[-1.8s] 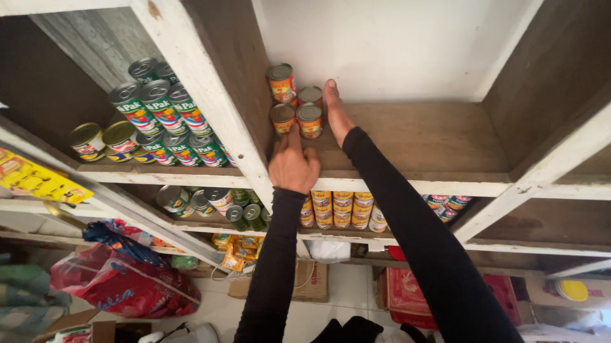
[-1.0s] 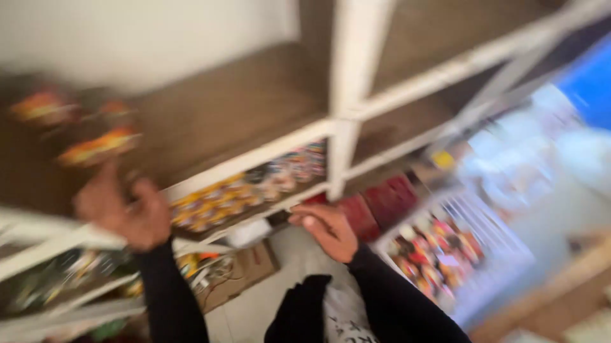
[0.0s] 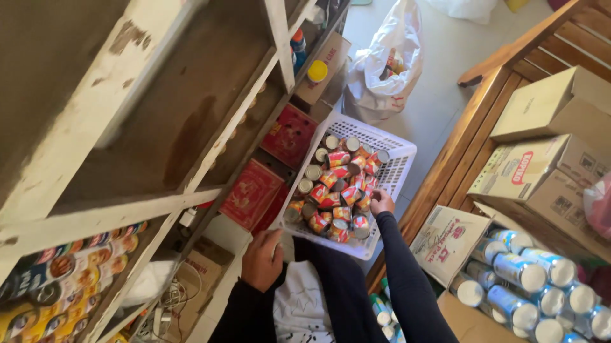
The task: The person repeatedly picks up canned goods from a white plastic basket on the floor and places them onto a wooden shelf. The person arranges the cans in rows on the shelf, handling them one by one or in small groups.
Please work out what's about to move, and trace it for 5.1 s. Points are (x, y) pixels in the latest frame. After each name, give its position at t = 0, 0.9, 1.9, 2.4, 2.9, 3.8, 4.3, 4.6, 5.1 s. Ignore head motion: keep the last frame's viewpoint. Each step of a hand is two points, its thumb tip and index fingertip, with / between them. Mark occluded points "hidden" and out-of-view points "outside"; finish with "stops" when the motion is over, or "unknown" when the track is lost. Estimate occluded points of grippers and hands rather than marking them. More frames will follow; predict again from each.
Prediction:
tall red-orange Lucky 7 can: hidden hidden (335, 168) (244, 246) outside hidden outside outside outside
left hand: (279, 245)/(280, 228) (294, 231)/(295, 218) (309, 201)/(311, 195) (280, 223)/(241, 186) outside outside outside outside outside
right hand: (374, 196)/(373, 189) (335, 166)/(326, 150) (343, 164)/(329, 164) (299, 200)/(289, 176) (138, 289)/(120, 254) outside outside outside outside

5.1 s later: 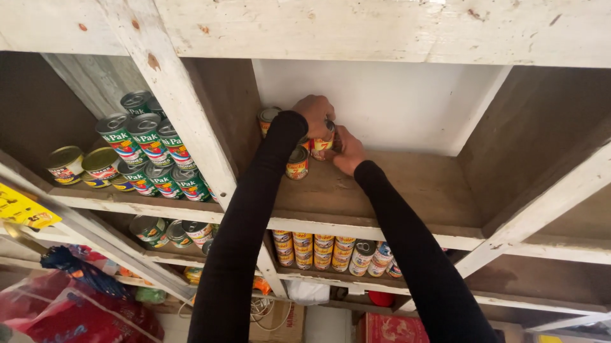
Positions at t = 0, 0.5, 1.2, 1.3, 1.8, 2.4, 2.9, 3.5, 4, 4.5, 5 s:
tall red-orange Lucky 7 can: (323, 142) (324, 143) (324, 143) (325, 143) (325, 140) (323, 139) (323, 140) (312, 160) stops
left hand: (329, 139)/(329, 121) (336, 130)/(326, 125) (328, 137)/(328, 121) (323, 135)/(331, 115) (307, 122)/(307, 117) (303, 128)/(300, 122) (304, 125)/(303, 119) (431, 303)/(447, 294) outside outside outside
right hand: (320, 153)/(326, 131) (324, 154)/(329, 132) (323, 154)/(328, 131) (322, 155)/(328, 133) (321, 156)/(328, 131) (321, 156)/(328, 133) (328, 159)/(332, 128) (428, 335)/(437, 301) outside outside outside

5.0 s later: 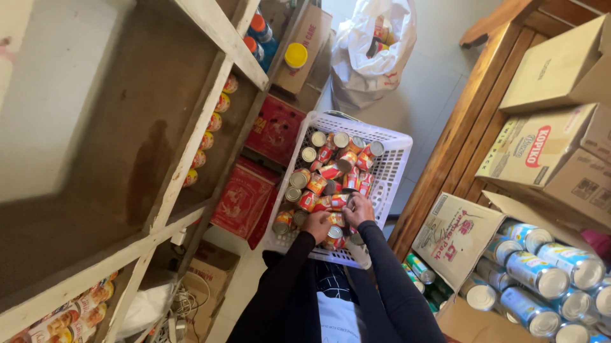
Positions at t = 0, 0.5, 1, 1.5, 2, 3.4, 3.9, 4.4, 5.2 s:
short red-orange can: (333, 232) (317, 195) (191, 281) outside outside outside outside outside outside
left hand: (330, 220)/(330, 213) (325, 208)/(315, 184) (169, 302)/(164, 282) outside outside outside outside outside outside
right hand: (344, 207)/(352, 207) (332, 199)/(328, 187) (214, 273)/(203, 254) outside outside outside outside outside outside

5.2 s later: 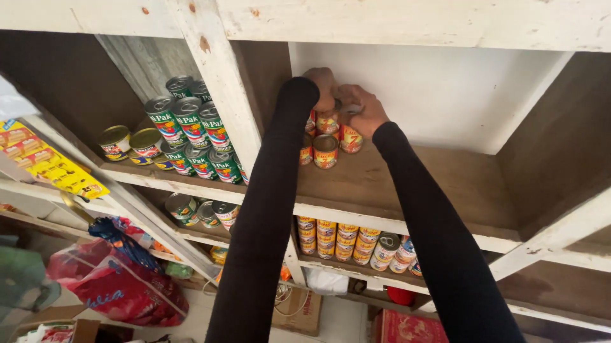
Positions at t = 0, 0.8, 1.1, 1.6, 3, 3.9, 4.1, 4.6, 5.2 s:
left hand: (326, 115)/(330, 102) (326, 117)/(331, 105) (328, 116)/(334, 90) (327, 114)/(333, 93) (329, 113)/(335, 91) (330, 114)/(340, 84) (334, 112)/(341, 78) (464, 251)/(478, 224) outside
right hand: (334, 117)/(337, 89) (335, 118)/(338, 89) (342, 120)/(346, 88) (348, 129)/(354, 96) (347, 132)/(355, 102) (349, 136)/(362, 101) (358, 139)/(369, 104) (456, 286)/(466, 262) outside

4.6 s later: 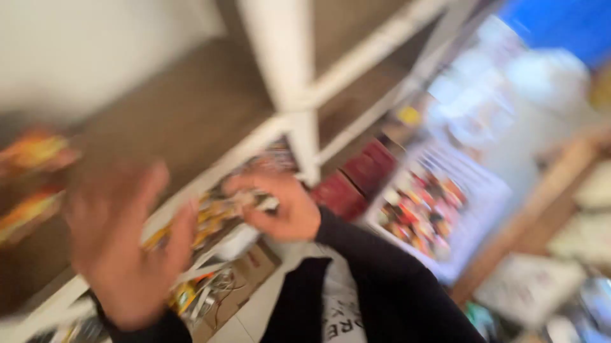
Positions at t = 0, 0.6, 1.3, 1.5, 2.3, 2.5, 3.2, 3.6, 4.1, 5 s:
short red-orange can: hidden hidden (414, 210) (404, 219) (344, 225) (306, 242) (67, 212) (36, 251) outside outside
left hand: (193, 198)/(164, 170) (370, 241)/(369, 228) (348, 256)/(343, 243) (347, 260)/(341, 248) (354, 235)/(332, 213) (321, 267)/(295, 244) (10, 316)/outside (1, 284)/outside outside outside
right hand: (246, 209)/(232, 185) (405, 240)/(407, 235) (396, 212)/(403, 221) (400, 225)/(391, 223) unknown

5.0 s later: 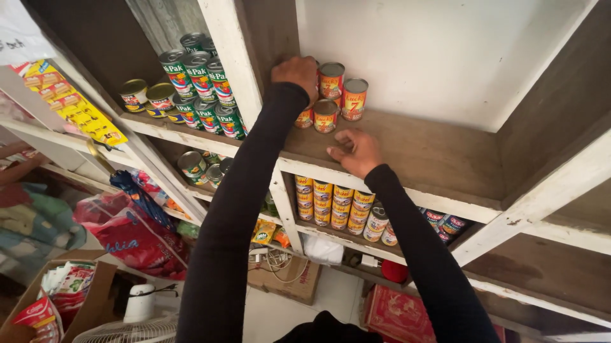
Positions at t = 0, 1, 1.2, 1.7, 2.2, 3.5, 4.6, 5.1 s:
left hand: (309, 84)/(308, 73) (320, 86)/(319, 77) (321, 84)/(319, 74) (324, 88)/(323, 79) (432, 248)/(436, 229) outside outside outside
right hand: (329, 151)/(338, 139) (316, 133)/(318, 109) (317, 132)/(318, 108) (326, 137)/(329, 111) (435, 285)/(447, 267) outside outside outside

